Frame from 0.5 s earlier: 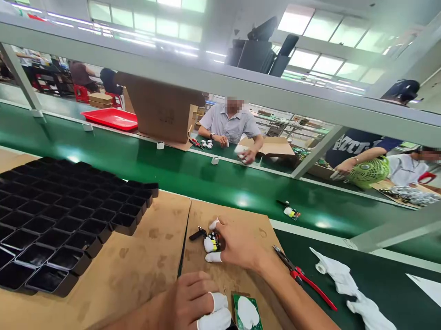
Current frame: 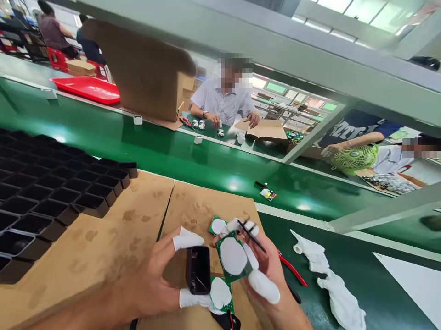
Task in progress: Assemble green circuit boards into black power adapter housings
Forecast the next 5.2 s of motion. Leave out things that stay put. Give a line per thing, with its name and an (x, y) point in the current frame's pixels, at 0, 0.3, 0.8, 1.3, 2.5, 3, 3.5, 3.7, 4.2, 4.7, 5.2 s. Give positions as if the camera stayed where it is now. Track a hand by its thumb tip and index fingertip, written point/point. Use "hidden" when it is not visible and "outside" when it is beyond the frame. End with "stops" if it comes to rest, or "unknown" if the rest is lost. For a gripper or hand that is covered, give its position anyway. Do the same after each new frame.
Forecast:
green circuit board with black plug cover: (234, 256) (230, 277) (231, 272) (213, 269) (209, 265) (214, 262) (232, 270) (219, 266) (211, 266) (211, 264) (208, 262)
left hand: (214, 305)/(203, 247) (213, 304)/(211, 244) (211, 298)/(210, 243) (208, 294)/(211, 242) (207, 288)/(213, 241) (210, 291)/(212, 242) (210, 278)/(213, 240) (209, 290)/(214, 243) (210, 299)/(212, 247) (212, 297)/(213, 245) (211, 284)/(206, 243)
right hand: (250, 273)/(230, 228) outside/(225, 253) (238, 311)/(227, 255) (225, 318)/(216, 255) (205, 295)/(210, 250) (203, 293)/(210, 244) (251, 279)/(236, 252) (228, 305)/(219, 249) (214, 296)/(218, 249) (212, 292)/(217, 247) (210, 287)/(217, 243)

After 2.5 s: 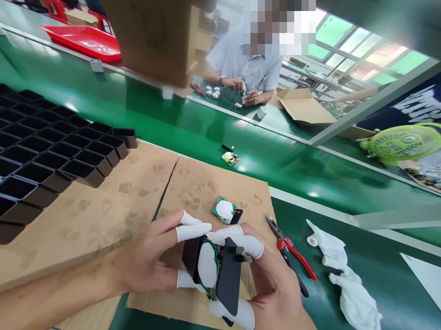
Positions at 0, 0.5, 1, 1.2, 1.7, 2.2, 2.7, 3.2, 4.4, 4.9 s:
black adapter housing: (192, 258) (197, 256) (205, 256) (200, 261) (192, 264) (192, 261) (191, 253) (181, 205) (181, 210) (191, 226)
green circuit board with black plug cover: (225, 210) (225, 210) (225, 210) (225, 210) (225, 210) (225, 210) (225, 210) (225, 210) (229, 202) (242, 199)
green circuit board with black plug cover: (209, 265) (216, 260) (244, 287) (224, 277) (213, 267) (213, 264) (209, 256) (212, 243) (184, 234) (184, 234)
left hand: (205, 283)/(218, 232) (208, 283)/(217, 231) (210, 270)/(219, 229) (207, 284)/(220, 234) (208, 292)/(216, 239) (210, 291)/(217, 237) (210, 277)/(209, 230) (190, 217)/(181, 190) (190, 221)/(179, 193) (197, 239)/(194, 207)
right hand: (202, 292)/(212, 244) (200, 290)/(213, 236) (269, 295)/(249, 251) (232, 327)/(225, 245) (213, 296)/(223, 243) (211, 290)/(223, 240) (210, 279)/(223, 233) (210, 254)/(209, 227) (243, 201)/(235, 197) (234, 200)/(232, 198)

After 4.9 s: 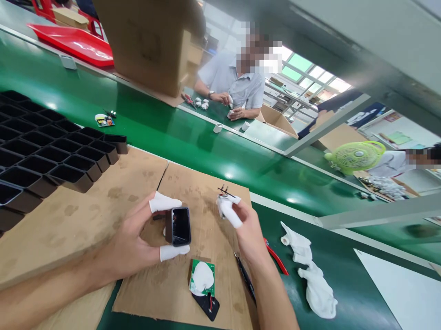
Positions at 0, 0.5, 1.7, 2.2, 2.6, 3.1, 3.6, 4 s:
black adapter housing: (178, 226) (182, 245) (179, 254) (179, 252) (182, 249) (187, 244) (181, 251) (182, 252)
green circuit board with black plug cover: (225, 202) (202, 252) (186, 249) (184, 249) (185, 249) (206, 263) (190, 250) (188, 250)
left hand: (184, 238)/(181, 209) (194, 262)/(196, 229) (188, 268)/(198, 233) (184, 267)/(194, 235) unknown
right hand: (217, 203)/(217, 202) (197, 297)/(207, 231) (182, 279)/(190, 232) (179, 276)/(185, 231) (179, 284)/(199, 221) (200, 297)/(246, 242) (186, 285)/(220, 236) (185, 285)/(209, 236)

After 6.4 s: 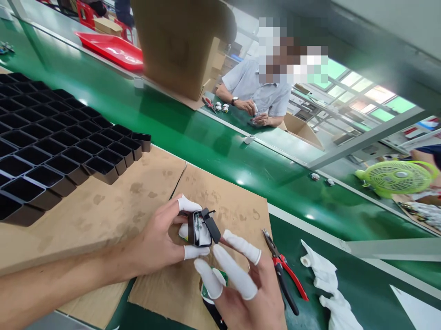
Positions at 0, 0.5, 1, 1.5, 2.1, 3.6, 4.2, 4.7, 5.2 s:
black adapter housing: (198, 229) (204, 248) outside outside (212, 279) (216, 232) (207, 226) stops
green circuit board with black plug cover: (203, 230) (217, 239) (201, 283) (208, 268) (218, 248) (213, 208) (201, 203) stops
black tweezers: hidden outside outside outside (264, 302) (254, 272) (234, 256) (235, 259) (230, 256)
left hand: (205, 247)/(204, 218) (212, 275)/(206, 226) outside outside (228, 321)/(202, 243) (223, 246)/(208, 218) (211, 237)/(200, 214) (205, 234)/(198, 214) (206, 235)/(199, 213)
right hand: (202, 257)/(214, 245) (210, 274)/(233, 271) outside/(218, 309) outside/(180, 325) (264, 307)/(254, 298) (248, 258)/(235, 265) (225, 242)/(209, 236) (225, 245)/(212, 257) (224, 245)/(208, 240)

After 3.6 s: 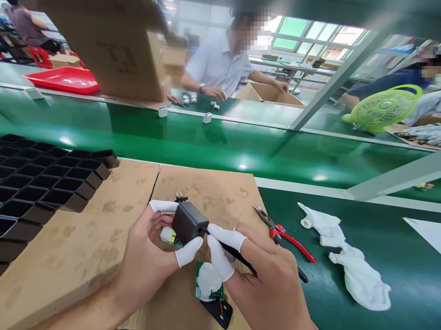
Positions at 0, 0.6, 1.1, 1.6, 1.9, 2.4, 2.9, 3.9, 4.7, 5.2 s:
black adapter housing: (189, 223) (183, 220) (181, 221) (180, 219) (183, 219) (187, 223) (185, 225) (182, 227) (183, 218) (184, 218)
green circuit board with black plug cover: (181, 199) (171, 199) (169, 200) (168, 199) (183, 199) (181, 201) (173, 204) (168, 206) (184, 194) (183, 194)
black tweezers: (233, 251) (216, 242) (214, 244) (213, 243) (238, 240) (229, 248) (221, 247) (218, 250) (225, 220) (238, 232)
left hand: (198, 235)/(180, 211) (191, 230)/(173, 210) (183, 229)/(168, 211) (185, 229)/(169, 209) (191, 233)/(177, 204) (193, 235)/(178, 210) (190, 233)/(174, 213) (183, 236)/(168, 213) (192, 233)/(176, 198) (192, 228)/(178, 201)
right hand: (223, 238)/(212, 251) (203, 229)/(187, 229) (201, 233)/(190, 250) (203, 234)/(188, 233) (226, 231)/(210, 219) (215, 236)/(203, 244) (209, 233)/(203, 230) (201, 235)/(195, 258) (228, 221)/(215, 212) (227, 220)/(214, 213)

